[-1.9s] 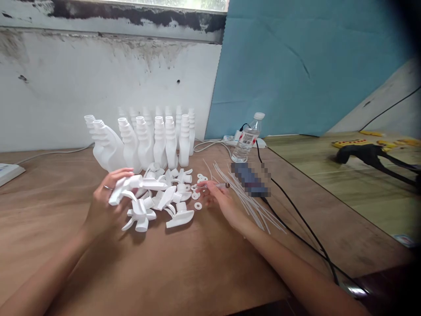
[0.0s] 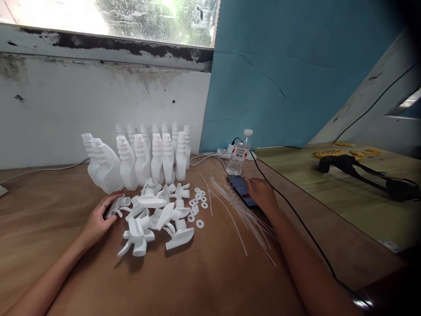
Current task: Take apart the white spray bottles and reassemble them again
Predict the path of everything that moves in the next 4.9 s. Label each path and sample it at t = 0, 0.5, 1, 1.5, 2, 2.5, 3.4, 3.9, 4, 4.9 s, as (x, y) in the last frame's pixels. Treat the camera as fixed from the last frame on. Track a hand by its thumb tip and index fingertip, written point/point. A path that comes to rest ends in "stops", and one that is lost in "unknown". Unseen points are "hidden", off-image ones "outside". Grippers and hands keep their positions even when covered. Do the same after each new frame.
small white ring washer: (200, 224) (200, 224) (200, 224) (200, 223) (200, 223) (200, 222) (193, 225) (184, 238) (184, 239) hidden
left hand: (115, 214)/(122, 197) (126, 228)/(137, 219) (176, 237)/(179, 219) (177, 246)/(176, 236) (177, 248)/(176, 228) (177, 250)/(182, 239) (176, 250)/(182, 233) (176, 248)/(181, 233) (177, 248)/(182, 239) (176, 251)/(182, 249)
right hand: (247, 181)/(246, 185) (214, 196)/(214, 202) (191, 231)/(190, 226) (189, 240)/(192, 242) (194, 244)/(201, 248) (202, 226)/(198, 222) (197, 224)/(196, 228) (191, 246)/(185, 244) (190, 247)/(186, 247) (193, 233)/(184, 231)

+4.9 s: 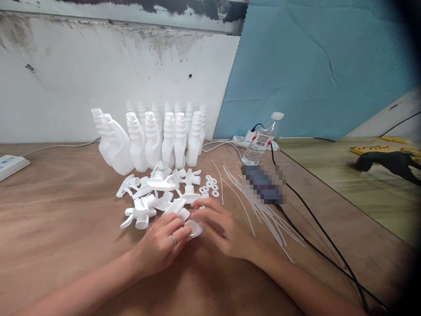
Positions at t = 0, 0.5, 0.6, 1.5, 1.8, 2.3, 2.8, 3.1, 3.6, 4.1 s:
white trigger spray head: (191, 229) (195, 244) (191, 236) (192, 236) (193, 235) (194, 236) (191, 235) stops
thin translucent dip tube: (220, 181) (220, 181) (220, 181) (220, 181) (217, 179) (224, 164) (248, 188) (255, 198) (257, 205) (222, 235)
left hand: (185, 235)/(191, 235) (183, 249)/(195, 244) (186, 248)/(193, 239) (187, 243)/(192, 228) (188, 242)/(195, 224) (186, 240)/(196, 236) (185, 240)/(195, 226) (185, 240)/(194, 225) (187, 242)/(197, 226) (191, 245)/(196, 232)
right hand: (204, 221)/(194, 217) (228, 189)/(227, 194) (229, 189)/(228, 193) (226, 191)/(229, 196) (233, 198)/(232, 200) (214, 200)/(214, 196) (210, 217)/(207, 218) (205, 225)/(200, 229) (203, 229)/(197, 233) (196, 234)/(199, 242)

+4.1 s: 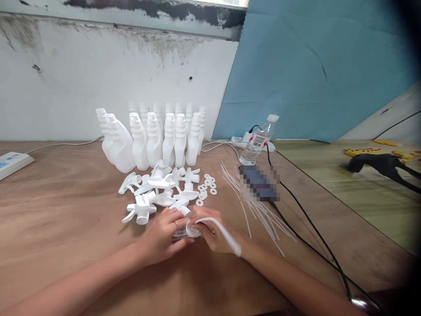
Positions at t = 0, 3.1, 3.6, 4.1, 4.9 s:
white trigger spray head: (189, 230) hidden hidden (213, 204) (210, 204)
thin translucent dip tube: (217, 223) hidden hidden (168, 157) (169, 165)
white plastic spray bottle body: (106, 135) (97, 146) (77, 152) (94, 161) (103, 169)
left hand: (190, 237)/(195, 226) (108, 164)/(100, 160) (94, 166)/(76, 164) (97, 175)/(82, 170) (93, 178)/(83, 175)

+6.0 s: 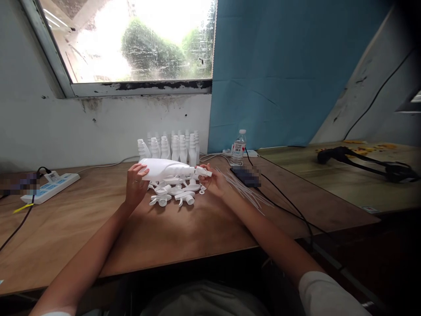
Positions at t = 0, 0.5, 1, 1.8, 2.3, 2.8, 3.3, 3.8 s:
white trigger spray head: (204, 173) (219, 151) (199, 150) (192, 157) stops
white plastic spray bottle body: (164, 170) (180, 175) (196, 196) (192, 199) stops
left hand: (150, 177)/(149, 172) (166, 188)/(161, 178) (193, 211)/(185, 201) (189, 156)/(190, 152) stops
right hand: (207, 166)/(203, 167) (216, 159)/(213, 158) (204, 157)/(198, 156) (194, 170)/(189, 165) (193, 167)/(190, 162) (190, 170)/(193, 160) (193, 169)/(191, 164) (191, 172)/(190, 168)

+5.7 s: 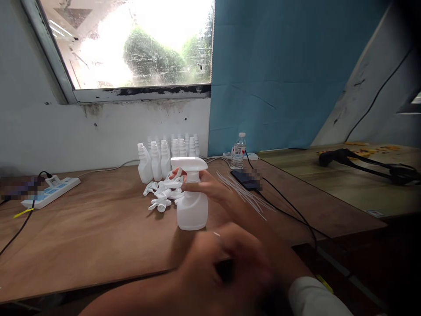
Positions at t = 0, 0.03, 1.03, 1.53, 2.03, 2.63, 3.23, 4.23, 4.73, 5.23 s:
white trigger spray head: (190, 165) (191, 165) (86, 153) (64, 151) stops
white plastic spray bottle body: (192, 208) (192, 208) (101, 184) (83, 179) stops
white trigger spray head: (159, 205) (159, 205) (159, 205) (159, 205) (159, 205) (159, 205) (162, 208) (181, 210) stops
small white ring washer: hidden hidden hidden (205, 191) (205, 191) (205, 190) (204, 190) (184, 202) hidden hidden
right hand: (184, 188)/(177, 178) (184, 189)/(176, 177) (211, 178)/(207, 174) (210, 180)/(206, 179) (209, 188)/(203, 188) (207, 192)/(203, 190) (205, 187)/(204, 189) (189, 206)/(186, 207) (187, 211)/(185, 211) (189, 202)/(185, 197)

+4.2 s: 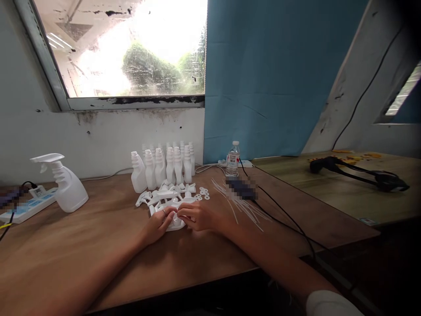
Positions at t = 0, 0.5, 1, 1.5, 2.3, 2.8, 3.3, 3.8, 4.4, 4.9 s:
thin translucent dip tube: hidden hidden hidden (227, 197) (215, 167) (204, 174) (206, 175) (203, 176) (200, 178) (196, 181)
left hand: (173, 216)/(177, 213) (174, 226)/(178, 223) (173, 226)/(173, 217) (174, 227)/(175, 218) (175, 228)/(177, 217) (175, 228)/(177, 215) (176, 228)/(177, 214) (176, 227)/(177, 215) (176, 227)/(177, 216) (176, 227)/(177, 211)
right hand: (182, 217)/(179, 219) (180, 223)/(178, 223) (183, 213)/(178, 207) (221, 184)/(221, 187) (213, 171)/(211, 170) (201, 180)/(200, 180) (205, 178)/(204, 177) (202, 180)/(201, 180) (196, 187)/(194, 187) (180, 212)/(179, 216)

